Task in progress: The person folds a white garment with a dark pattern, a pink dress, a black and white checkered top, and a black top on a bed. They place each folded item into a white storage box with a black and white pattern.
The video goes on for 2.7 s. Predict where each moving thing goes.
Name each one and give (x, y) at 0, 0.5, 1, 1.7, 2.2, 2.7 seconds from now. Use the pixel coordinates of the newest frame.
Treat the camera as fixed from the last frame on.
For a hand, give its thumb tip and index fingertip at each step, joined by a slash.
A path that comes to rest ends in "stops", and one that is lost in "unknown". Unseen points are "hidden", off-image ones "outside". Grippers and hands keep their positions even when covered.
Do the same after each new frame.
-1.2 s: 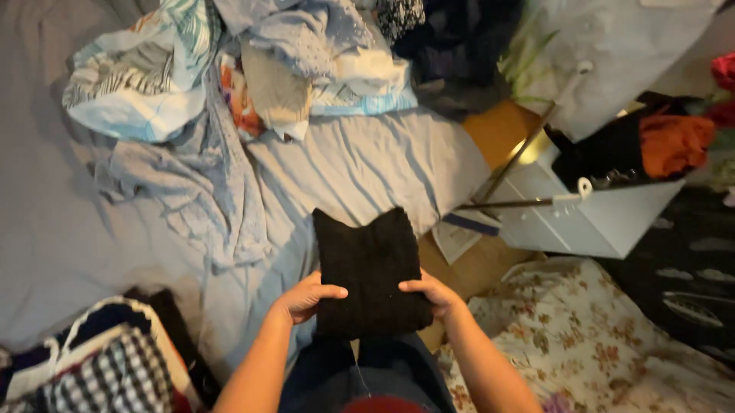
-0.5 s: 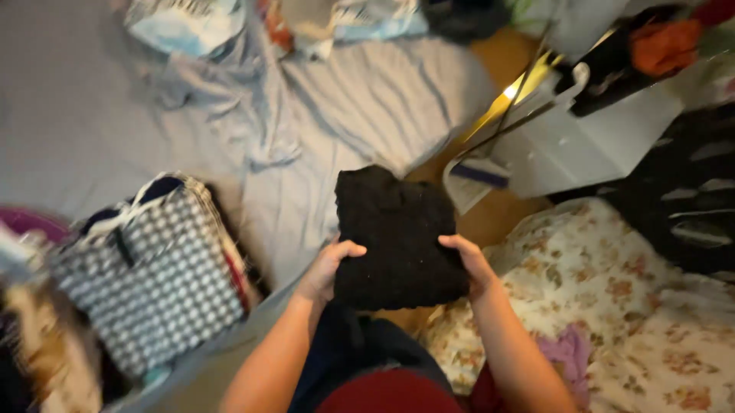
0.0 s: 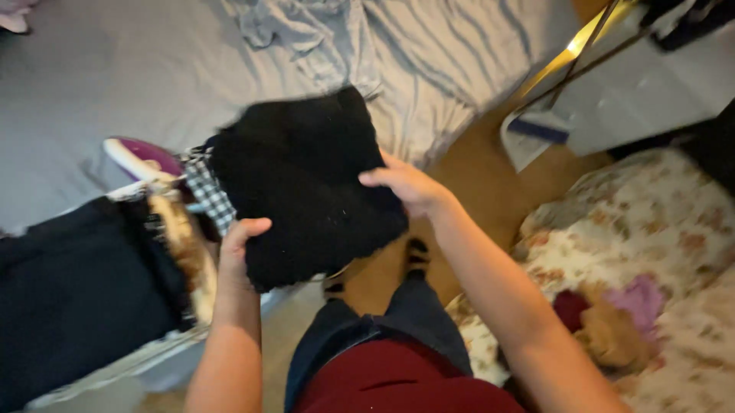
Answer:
folded black top: (308, 187) (257, 194) (242, 192) (224, 174) (229, 180) (229, 180)
left hand: (268, 224)/(291, 211) (235, 233)/(229, 224) (218, 234)/(215, 232) (229, 174)/(207, 152) (230, 172)/(207, 150) (314, 133)/(298, 102)
right hand: (364, 180)/(348, 148) (307, 209)/(309, 171) (293, 213)/(290, 170) (232, 184)/(227, 154) (234, 184)/(230, 153) (378, 153)/(371, 126)

